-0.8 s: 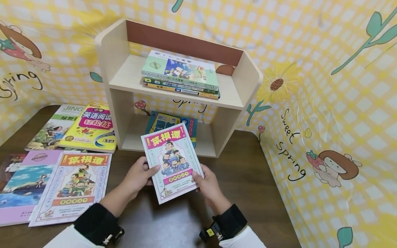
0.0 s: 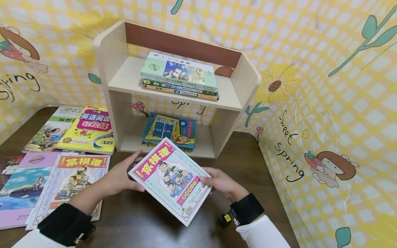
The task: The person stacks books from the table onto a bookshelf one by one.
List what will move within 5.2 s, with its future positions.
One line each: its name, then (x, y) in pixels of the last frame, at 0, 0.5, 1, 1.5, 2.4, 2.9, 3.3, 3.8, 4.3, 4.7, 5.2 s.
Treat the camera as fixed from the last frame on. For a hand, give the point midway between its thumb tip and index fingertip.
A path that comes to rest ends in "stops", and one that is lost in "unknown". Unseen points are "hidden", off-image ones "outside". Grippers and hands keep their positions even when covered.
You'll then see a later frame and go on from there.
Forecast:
white cartoon book with pink title banner: (173, 179) (172, 177) (174, 169) (169, 154) (167, 149) (167, 146) (168, 140) (170, 134) (170, 130) stops
left hand: (139, 166) (142, 167) (143, 166) (139, 156) (144, 149) (147, 148) (149, 142) (152, 138) (153, 135) stops
right hand: (190, 173) (190, 167) (198, 152) (188, 150) (181, 156) (179, 154) (182, 151) (182, 145) (182, 142) stops

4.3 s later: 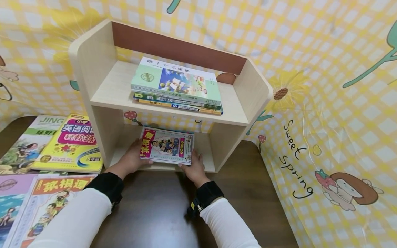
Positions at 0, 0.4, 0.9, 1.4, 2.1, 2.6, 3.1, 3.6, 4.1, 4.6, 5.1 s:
white cartoon book with orange title banner: (50, 211) (50, 211) (50, 211) (50, 211) (50, 211) (59, 215) (61, 212) (68, 212) (132, 204) (154, 192) (162, 192)
left hand: (147, 149) (147, 148) (145, 147) (140, 152) (77, 188) (31, 219) (30, 213) (47, 202) (109, 197) (131, 183) (136, 186)
right hand: (179, 156) (179, 154) (180, 154) (184, 163) (179, 196) (184, 199) (189, 200) (187, 198) (174, 192) (171, 194) (179, 191)

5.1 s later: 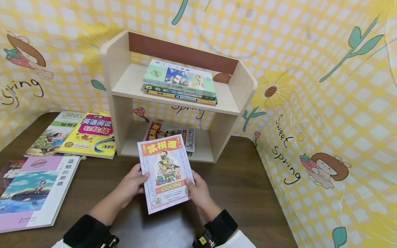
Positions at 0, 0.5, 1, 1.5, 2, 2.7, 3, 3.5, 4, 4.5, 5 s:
white cartoon book with orange title banner: (166, 172) (172, 177) (174, 186) (175, 186) (176, 180) (173, 152) (170, 140) (174, 122) (178, 97) (179, 88) (181, 79)
left hand: (144, 166) (144, 171) (140, 170) (145, 174) (144, 173) (138, 156) (132, 146) (137, 125) (145, 97) (150, 89) (152, 76)
right hand: (181, 172) (185, 175) (188, 176) (189, 173) (196, 160) (201, 152) (198, 154) (203, 136) (205, 113) (204, 103) (201, 89)

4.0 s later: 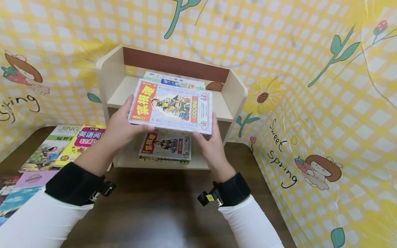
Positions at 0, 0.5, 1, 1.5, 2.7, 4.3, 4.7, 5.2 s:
white cartoon book with orange title banner: (172, 106) (173, 98) (175, 89) (175, 85) stops
lilac book with blue sea picture: (22, 196) (22, 196) (22, 196) (22, 196) (22, 196) (34, 207) (39, 203) (110, 189)
left hand: (139, 108) (145, 100) (147, 88) (150, 86) (91, 125) (10, 199) (22, 200) (88, 187)
right hand: (199, 121) (198, 111) (195, 98) (194, 94) (188, 138) (175, 192) (175, 191) (173, 187)

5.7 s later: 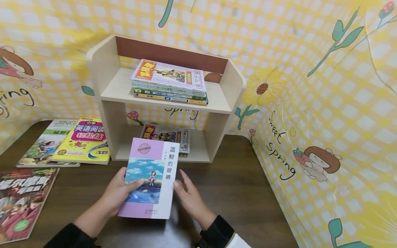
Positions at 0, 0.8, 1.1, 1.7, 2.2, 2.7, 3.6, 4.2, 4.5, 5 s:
lilac book with blue sea picture: (150, 178) (165, 168) (169, 168) (170, 176) (170, 181) (167, 176) (159, 154) (159, 150) stops
left hand: (134, 173) (148, 169) (148, 176) (138, 166) (141, 172) (137, 171) (130, 159) (136, 152) (139, 153) (141, 153)
right hand: (172, 174) (177, 173) (182, 171) (186, 174) (186, 173) (187, 161) (176, 156) stops

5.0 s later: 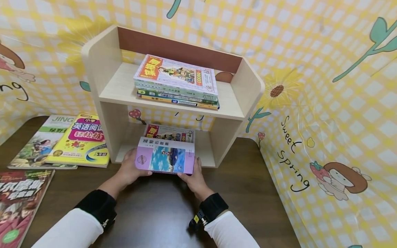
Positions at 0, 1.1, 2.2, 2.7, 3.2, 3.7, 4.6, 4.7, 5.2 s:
lilac book with blue sea picture: (165, 156) (169, 142) stops
yellow English workbook: (81, 141) (81, 141) (81, 141) (81, 141) (81, 141) (86, 140) (81, 143) (81, 143) (62, 152)
left hand: (143, 157) (146, 144) (142, 146) (117, 169) (69, 158) (66, 149) (57, 152) (58, 152) (44, 167)
right hand: (181, 162) (184, 149) (182, 152) (182, 175) (172, 202) (172, 208) stops

